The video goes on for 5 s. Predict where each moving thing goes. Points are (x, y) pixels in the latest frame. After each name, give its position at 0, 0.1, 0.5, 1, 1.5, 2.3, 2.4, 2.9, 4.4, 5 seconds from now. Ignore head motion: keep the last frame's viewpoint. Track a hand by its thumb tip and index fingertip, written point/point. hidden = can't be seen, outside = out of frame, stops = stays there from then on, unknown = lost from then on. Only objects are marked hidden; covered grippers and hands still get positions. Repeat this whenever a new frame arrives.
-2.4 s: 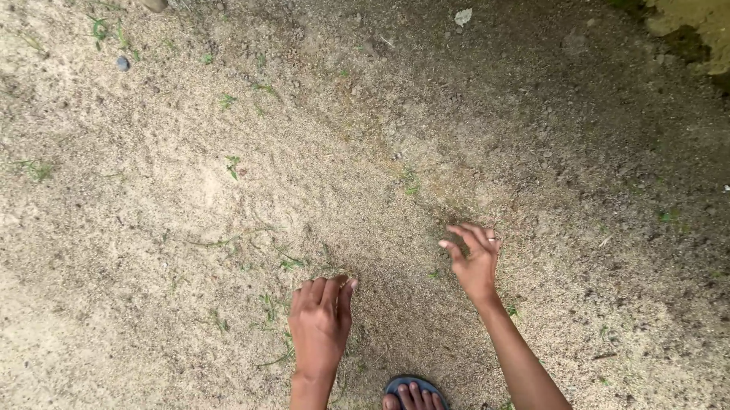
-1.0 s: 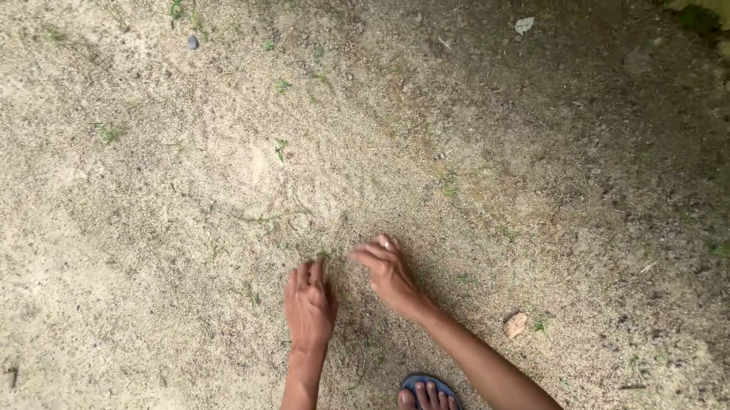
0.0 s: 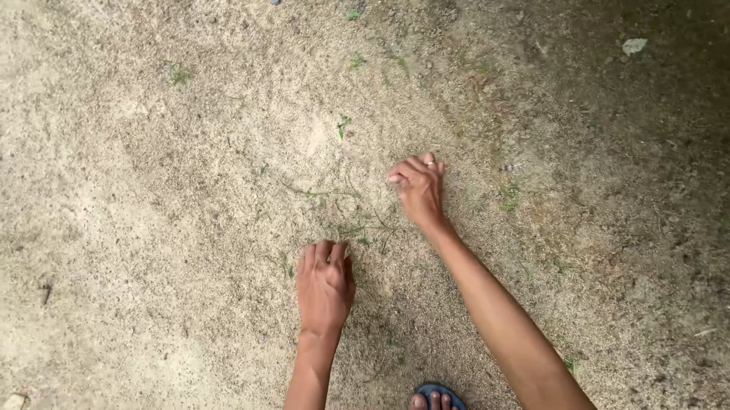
left hand: (348, 254)/(343, 243) (346, 252)/(341, 240) (334, 255)/(339, 236) (302, 128)/(382, 122) outside (473, 121)/(481, 116) (459, 113)/(467, 107) (439, 131)/(456, 119) (425, 118)/(422, 118) (369, 106)/(385, 93)
right hand: (395, 172)/(394, 177) (383, 178)/(381, 177) (409, 193)/(397, 178) (382, 196)/(369, 134) (661, 221)/(690, 200) (725, 150)/outside (705, 140)/(714, 128) outside/(728, 124) (676, 67)/(682, 54) (659, 23)/(657, 12)

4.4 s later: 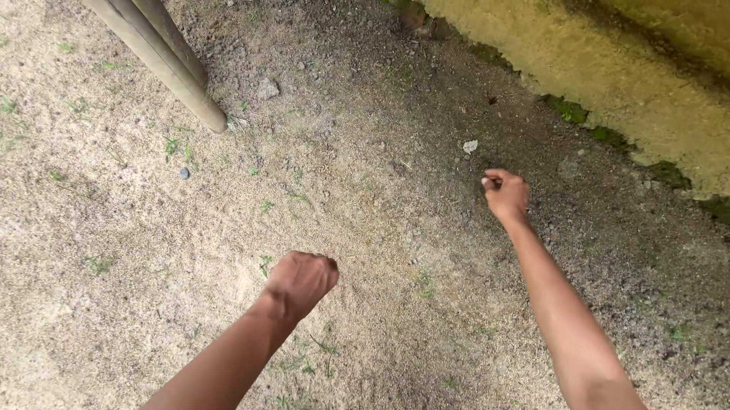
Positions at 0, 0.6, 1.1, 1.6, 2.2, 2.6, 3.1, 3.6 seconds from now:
left hand: (311, 268)/(313, 266) (259, 275)/(273, 260) (267, 276)/(287, 253) (292, 271)/(304, 250) (344, 259)/(374, 242) (386, 257)/(412, 246) (382, 257)/(409, 251) (379, 270)/(381, 275)
right hand: (486, 182)/(486, 174) (464, 159)/(459, 154) (435, 182)/(427, 182) (436, 197)/(426, 189) (461, 239)/(463, 238) (629, 320)/(625, 312) (591, 289)/(581, 289) (559, 297)/(551, 279)

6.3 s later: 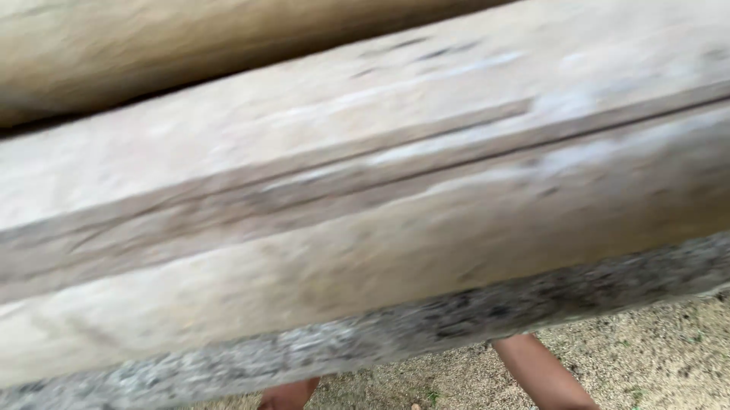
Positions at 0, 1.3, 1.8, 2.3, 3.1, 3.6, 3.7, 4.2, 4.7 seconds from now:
right hand: (482, 225)/(487, 213) (352, 256)/(349, 252) (174, 401)/(149, 371) outside outside outside outside outside outside

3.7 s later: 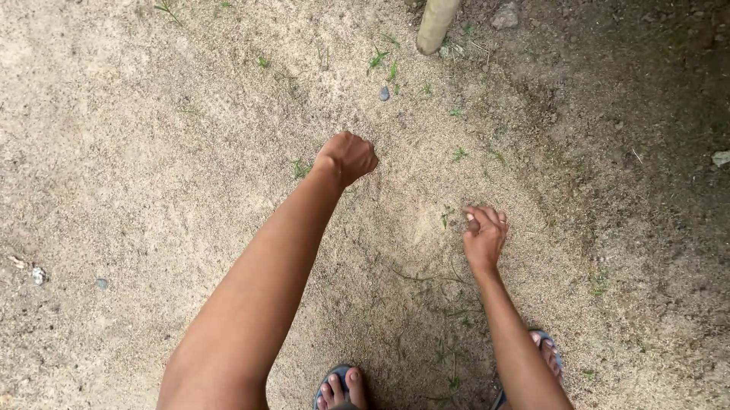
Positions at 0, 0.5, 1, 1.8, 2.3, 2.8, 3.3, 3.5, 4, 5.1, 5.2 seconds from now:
left hand: (356, 166)/(349, 160) (343, 166)/(336, 160) (337, 163)/(333, 159) (316, 164)/(321, 149) (346, 161)/(338, 159) (345, 164)/(345, 156) (348, 164)/(355, 153) (348, 163)/(356, 152) (341, 163)/(349, 154) (345, 164)/(350, 162) (346, 163)/(352, 159)
right hand: (472, 218)/(464, 210) (452, 215)/(442, 211) (444, 212)/(444, 206) (472, 212)/(469, 209) (451, 216)/(451, 210) (481, 200)/(477, 198) (497, 183)/(486, 173) (480, 169)/(473, 162) (473, 163)/(464, 160) (462, 151)/(455, 150) (452, 157)/(446, 153)

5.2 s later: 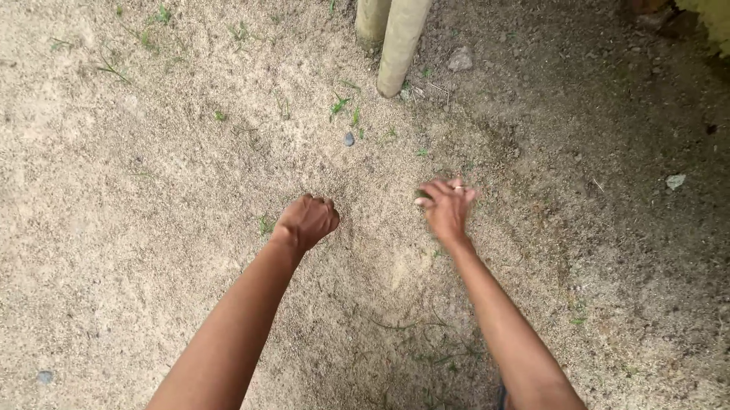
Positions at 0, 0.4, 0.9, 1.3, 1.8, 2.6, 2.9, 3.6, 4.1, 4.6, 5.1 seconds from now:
bushy green grass tuft: (266, 225) (266, 225) (266, 225) (266, 225) (266, 225) (266, 225) (266, 225) (266, 225) (213, 281) (202, 276) hidden
left hand: (318, 211)/(324, 204) (318, 215)/(328, 205) (324, 213)/(335, 205) (328, 214)/(336, 206) (333, 217)/(335, 212) (323, 221)/(336, 211) (326, 222)/(337, 213) (240, 234)/(246, 222) (229, 266)/(232, 246) (232, 264)/(235, 260) (235, 255)/(239, 241)
right hand: (426, 193)/(420, 190) (469, 187)/(464, 179) (479, 177)/(470, 172) (473, 184)/(467, 179) (464, 190)/(456, 189) (475, 178)/(465, 178) (448, 186)/(439, 185) (418, 163)/(416, 161) (324, 292)/(318, 278) (351, 351)/(350, 336) (337, 357)/(334, 345)

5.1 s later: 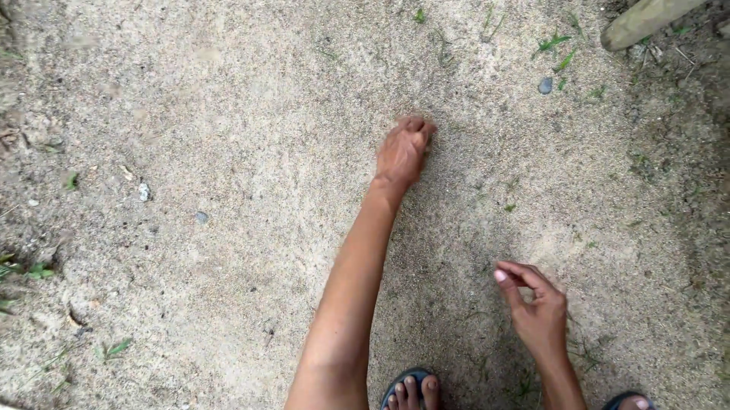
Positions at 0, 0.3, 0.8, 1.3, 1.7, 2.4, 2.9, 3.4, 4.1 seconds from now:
left hand: (422, 144)/(432, 131) (419, 132)/(430, 120) (408, 155)/(422, 152) (423, 162)/(424, 167) (446, 176)/(436, 187) (479, 196)/(480, 189) (414, 163)/(424, 129) (396, 198)/(369, 174) (397, 199)/(367, 175)
right hand: (501, 280)/(499, 268) (491, 275)/(489, 260) (504, 267)/(499, 254) (499, 273)/(495, 260) (520, 195)/(519, 181) (483, 209)/(483, 205) (488, 200)/(483, 195) (456, 194)/(453, 190) (435, 176)/(428, 177)

